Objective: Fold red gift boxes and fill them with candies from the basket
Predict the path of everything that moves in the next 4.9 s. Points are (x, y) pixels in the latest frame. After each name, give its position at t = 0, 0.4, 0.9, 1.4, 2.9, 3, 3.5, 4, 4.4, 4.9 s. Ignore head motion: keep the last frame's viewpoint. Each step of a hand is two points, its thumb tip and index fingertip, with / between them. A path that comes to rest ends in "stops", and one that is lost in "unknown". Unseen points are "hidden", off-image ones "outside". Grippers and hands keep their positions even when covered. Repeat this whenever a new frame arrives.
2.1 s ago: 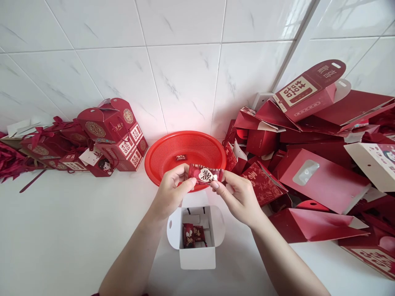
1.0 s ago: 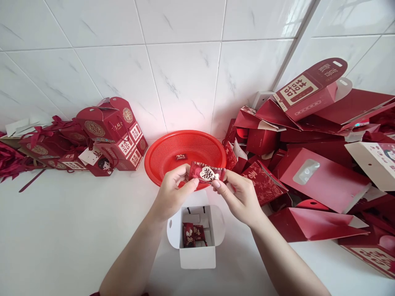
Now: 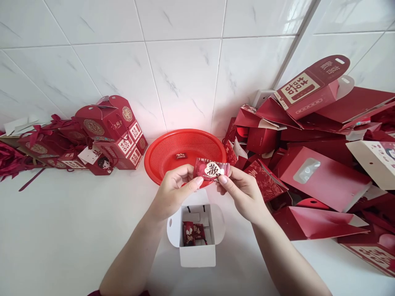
left hand: (204, 177)/(201, 184) (202, 177)/(204, 183) (205, 175)/(210, 181) (206, 175)/(209, 179) (205, 177)/(206, 178) (207, 178)/(208, 174) (203, 174)/(201, 177) (211, 184)/(210, 183) (209, 179)/(209, 178) (209, 186)/(208, 185)

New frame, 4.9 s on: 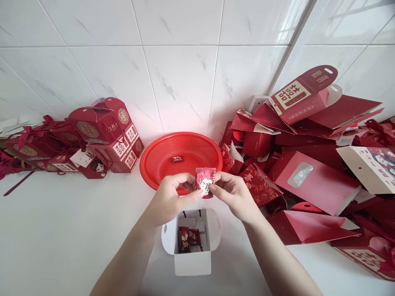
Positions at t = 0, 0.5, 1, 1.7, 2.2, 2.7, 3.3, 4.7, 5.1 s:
red candy packet with white label: (206, 182) (201, 175) (200, 180) (203, 180) (200, 206) (189, 249) (188, 243) (190, 191) (192, 177)
left hand: (205, 191)/(205, 190) (203, 182)/(205, 180) (193, 181)/(196, 181) (188, 177)/(187, 179) (177, 192)/(170, 180) (179, 197)/(176, 182) (178, 198)/(176, 184) (187, 184)/(189, 185) (193, 182)/(192, 187)
right hand: (210, 187)/(209, 189) (205, 189)/(207, 189) (213, 177)/(215, 182) (214, 174)/(214, 178) (208, 191)/(203, 192) (198, 209)/(193, 210) (194, 234)/(188, 239) (205, 193)/(195, 184) (203, 175)/(202, 181)

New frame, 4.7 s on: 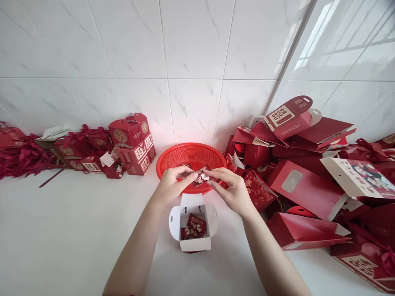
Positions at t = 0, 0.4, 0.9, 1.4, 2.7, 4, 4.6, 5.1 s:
red candy packet with white label: (201, 177) (202, 170) (201, 173) (199, 168) (205, 167) (201, 170) (201, 175) (201, 175)
left hand: (198, 174)/(200, 177) (202, 174)/(201, 180) (193, 169)/(191, 188) (198, 172)/(196, 172) (197, 170)/(197, 171) (191, 172)/(191, 174) (194, 175)/(193, 179) (194, 175)/(195, 176)
right hand: (212, 181)/(205, 173) (210, 170)/(210, 175) (208, 177)/(205, 174) (209, 174)/(210, 159) (206, 172)/(205, 175) (204, 175)/(201, 174) (205, 176)/(204, 179) (205, 176)/(204, 178)

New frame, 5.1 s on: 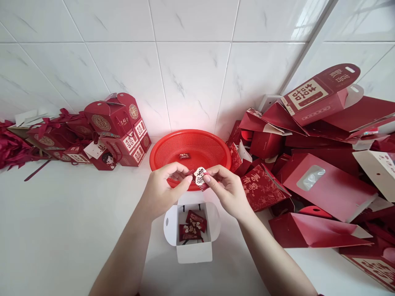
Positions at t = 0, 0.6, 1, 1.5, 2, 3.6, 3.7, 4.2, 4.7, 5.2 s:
red candy packet with white label: (199, 177) (200, 175) (203, 174) (200, 177) (205, 169) (198, 204) (195, 235) hidden hidden hidden
left hand: (190, 177)/(191, 178) (190, 173)/(192, 174) (194, 174)/(194, 176) (190, 178)/(192, 180) (200, 174)/(201, 170) (184, 172)/(184, 174) (185, 176)/(184, 177) (194, 166)/(189, 162) unknown
right hand: (205, 177)/(203, 179) (206, 176)/(205, 179) (209, 175)/(207, 178) (204, 178)/(204, 181) (208, 172)/(205, 178) (206, 186)/(205, 194) (203, 209)/(198, 209) (207, 218)/(202, 212) (205, 214)/(201, 209) (204, 215)/(204, 209)

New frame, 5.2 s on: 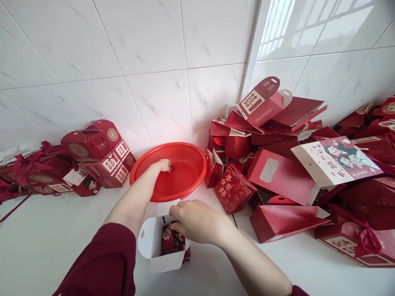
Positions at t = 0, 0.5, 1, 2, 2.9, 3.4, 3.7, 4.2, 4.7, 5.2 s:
red gift box with white interior: (168, 243) (168, 243) (168, 243) (168, 243) (168, 243) (168, 243) (168, 243) (168, 243) (172, 249) (192, 247)
red candy packet with white label: (170, 168) (173, 167) (168, 187) (177, 177) (173, 185) (175, 188) (181, 190) (170, 240) (175, 251) hidden
left hand: (173, 170)/(172, 168) (177, 166)/(176, 166) (166, 186)/(171, 166) (171, 185)/(173, 188) (164, 185)/(166, 190) (166, 188)/(166, 194) (160, 186)/(161, 188) (145, 194)/(147, 195) (173, 282)/(182, 234) (187, 249)/(184, 210)
right hand: (175, 225)/(177, 220) (177, 219)/(176, 214) (172, 216)/(172, 214) (177, 184)/(179, 189) (178, 189)/(177, 191) (180, 185)/(180, 186) (184, 186)/(186, 190) (184, 207)/(177, 208) (194, 231)/(190, 208) (210, 235)/(198, 227)

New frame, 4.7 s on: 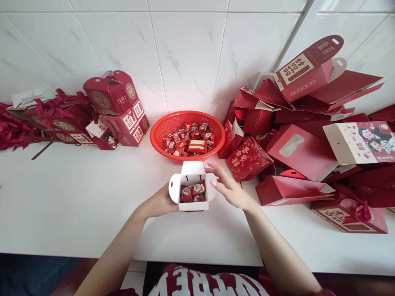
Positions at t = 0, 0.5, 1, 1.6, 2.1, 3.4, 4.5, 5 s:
red gift box with white interior: (193, 191) (207, 193) (206, 189) (207, 186) (206, 191) (122, 150) (109, 141) (109, 141)
left hand: (195, 210)/(201, 181) (203, 194)/(199, 167) (201, 207)/(205, 176) (202, 208)/(206, 175) (208, 212)/(211, 180) (123, 149)/(112, 140) (151, 143)/(147, 132) (178, 160)/(178, 149)
right hand: (212, 180)/(208, 164) (229, 184)/(215, 179) (226, 182)/(211, 177) (213, 183)/(208, 171) (212, 184)/(206, 172) (212, 183)/(209, 175) (238, 155)/(233, 153) (240, 129)/(235, 132)

